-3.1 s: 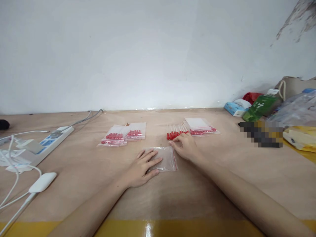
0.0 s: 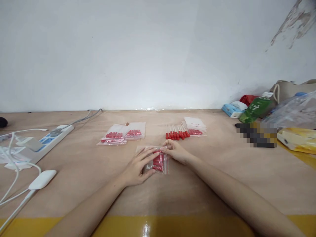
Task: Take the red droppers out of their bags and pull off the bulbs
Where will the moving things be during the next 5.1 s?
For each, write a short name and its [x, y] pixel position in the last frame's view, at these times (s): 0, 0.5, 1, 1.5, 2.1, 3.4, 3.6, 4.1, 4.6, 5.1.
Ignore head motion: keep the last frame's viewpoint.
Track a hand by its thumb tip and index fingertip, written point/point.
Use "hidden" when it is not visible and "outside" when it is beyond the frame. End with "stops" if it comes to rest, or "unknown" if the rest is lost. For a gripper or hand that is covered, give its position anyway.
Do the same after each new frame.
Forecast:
clear zip bag: [154, 160] [155, 159] [157, 161] [156, 161] [157, 163] [159, 158] stops
bunch of red-bulb droppers: hidden hidden hidden hidden hidden [161, 155] [162, 156] [176, 149] [190, 140] [184, 129]
left hand: [154, 168]/[159, 153] [159, 166]/[162, 153] [167, 154]/[171, 156] [165, 154]/[168, 156] [168, 158]/[167, 159] [154, 165]/[158, 151] [155, 165]/[159, 151] [154, 165]/[158, 151] [154, 165]/[159, 153] [154, 165]/[159, 154]
right hand: [161, 150]/[165, 147] [166, 160]/[173, 150] [167, 158]/[174, 151] [174, 160]/[172, 164] [172, 157]/[171, 161] [167, 157]/[167, 152] [164, 158]/[165, 154] [181, 147]/[182, 144] [198, 135]/[197, 134] [187, 130]/[182, 127]

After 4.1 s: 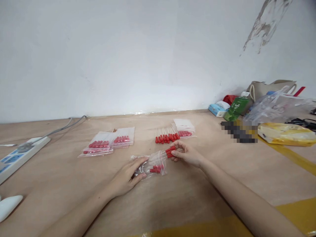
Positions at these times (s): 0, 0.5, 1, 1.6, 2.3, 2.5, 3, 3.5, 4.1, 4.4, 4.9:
bunch of red-bulb droppers: [166, 155] [179, 143] [174, 132] stops
bunch of red-bulb droppers: [151, 170] [151, 170] [151, 170] [151, 170] [151, 170] [151, 170] [151, 170] [151, 170] [153, 169] [161, 164] [172, 125]
right hand: [171, 152]/[172, 148] [187, 137]/[186, 136] [176, 133]/[172, 130] [176, 134]/[174, 129] [159, 139]/[158, 136] [171, 135]/[172, 131] [175, 131]/[174, 131] [172, 140]/[172, 140] [159, 172]/[153, 170] [165, 167]/[161, 164] [175, 126]/[176, 119]

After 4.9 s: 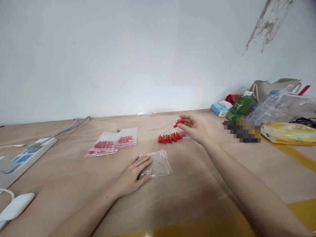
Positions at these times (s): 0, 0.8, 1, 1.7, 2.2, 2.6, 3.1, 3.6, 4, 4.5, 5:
clear zip bag: [155, 164] [155, 166] [155, 166] [156, 166] [200, 122] [202, 127] [205, 128] stops
clear zip bag: [187, 127] [187, 127] [187, 127] [187, 127] [187, 127] [187, 127] [186, 128] [189, 124] [157, 146] [149, 167] [147, 165]
bunch of red-bulb droppers: [175, 125] [157, 138] stops
left hand: [150, 176]/[154, 160] [150, 176]/[154, 161] [150, 176]/[153, 161] [150, 177]/[151, 156] [148, 171]/[149, 153] [148, 171]/[150, 155] [148, 172]/[150, 158] [148, 172]/[151, 158] [144, 166]/[132, 145] [150, 179]/[155, 161] [151, 165]/[157, 157]
right hand: [178, 126]/[178, 120] [156, 145]/[153, 144] [156, 145]/[152, 144] [165, 156]/[170, 155] [209, 128]/[216, 126] [212, 131]/[218, 128] [193, 137]/[193, 139] [202, 125]/[202, 126] [178, 146]/[177, 146] [164, 162]/[167, 163] [160, 164]/[164, 169]

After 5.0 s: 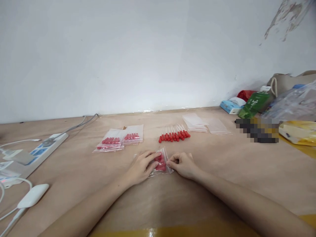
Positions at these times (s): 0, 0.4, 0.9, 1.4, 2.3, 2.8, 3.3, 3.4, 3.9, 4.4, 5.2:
bunch of red-bulb droppers: hidden hidden hidden hidden hidden hidden hidden [162, 160] [167, 158] [174, 153] [193, 126]
red-bulb dropper: hidden hidden hidden hidden hidden hidden hidden hidden hidden [165, 161] [169, 156]
left hand: [158, 162]/[163, 154] [167, 161]/[170, 159] [165, 158]/[167, 159] [164, 158]/[166, 161] [162, 156]/[166, 157] [160, 163]/[163, 151] [157, 167]/[160, 155] stops
right hand: [167, 162]/[170, 167] [166, 162]/[173, 168] [174, 163]/[171, 165] [172, 163]/[173, 166] [172, 162]/[171, 166] [167, 160]/[162, 158] [165, 166]/[167, 156] [166, 166]/[166, 158] [171, 159]/[169, 157] [179, 151]/[178, 148] [196, 129]/[195, 126]

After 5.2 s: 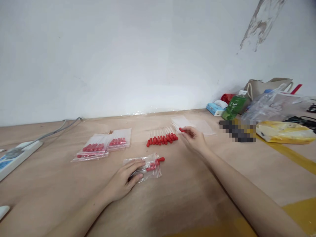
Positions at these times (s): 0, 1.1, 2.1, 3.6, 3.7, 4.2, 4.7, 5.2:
bunch of red-bulb droppers: [179, 130] [173, 136] stops
red-bulb dropper: [156, 161] [157, 162] [177, 135] stops
bunch of red-bulb droppers: [148, 169] [148, 169] [148, 169] [160, 159] [166, 154] [176, 134] stops
left hand: [141, 175]/[146, 164] [141, 175]/[146, 162] [141, 175]/[146, 163] [143, 179]/[148, 162] [143, 180]/[150, 166] [143, 181]/[151, 171] unknown
right hand: [183, 132]/[182, 129] [165, 161]/[163, 157] [179, 137]/[181, 136] [165, 161]/[163, 155] [172, 153]/[170, 150] [178, 133]/[176, 130] [181, 131]/[176, 128] [163, 138]/[162, 137]

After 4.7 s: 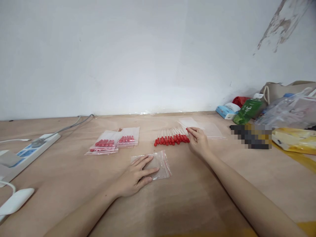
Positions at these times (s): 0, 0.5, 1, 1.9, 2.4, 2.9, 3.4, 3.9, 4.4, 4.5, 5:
clear zip bag: [154, 165] [154, 165] [154, 166] [209, 131] [212, 133] stops
clear zip bag: [128, 136] [128, 136] [128, 136] [128, 135] [128, 138] [139, 162] [171, 160] [180, 164] [172, 161] stops
right hand: [189, 133]/[185, 129] [171, 138]/[170, 137] [162, 161]/[167, 163] [214, 139]/[211, 136] [193, 146]/[191, 145] [170, 171]/[165, 162] [180, 159]/[178, 147] [186, 148]/[188, 146] [167, 157]/[161, 156] [164, 156]/[155, 156] [161, 155]/[158, 158]

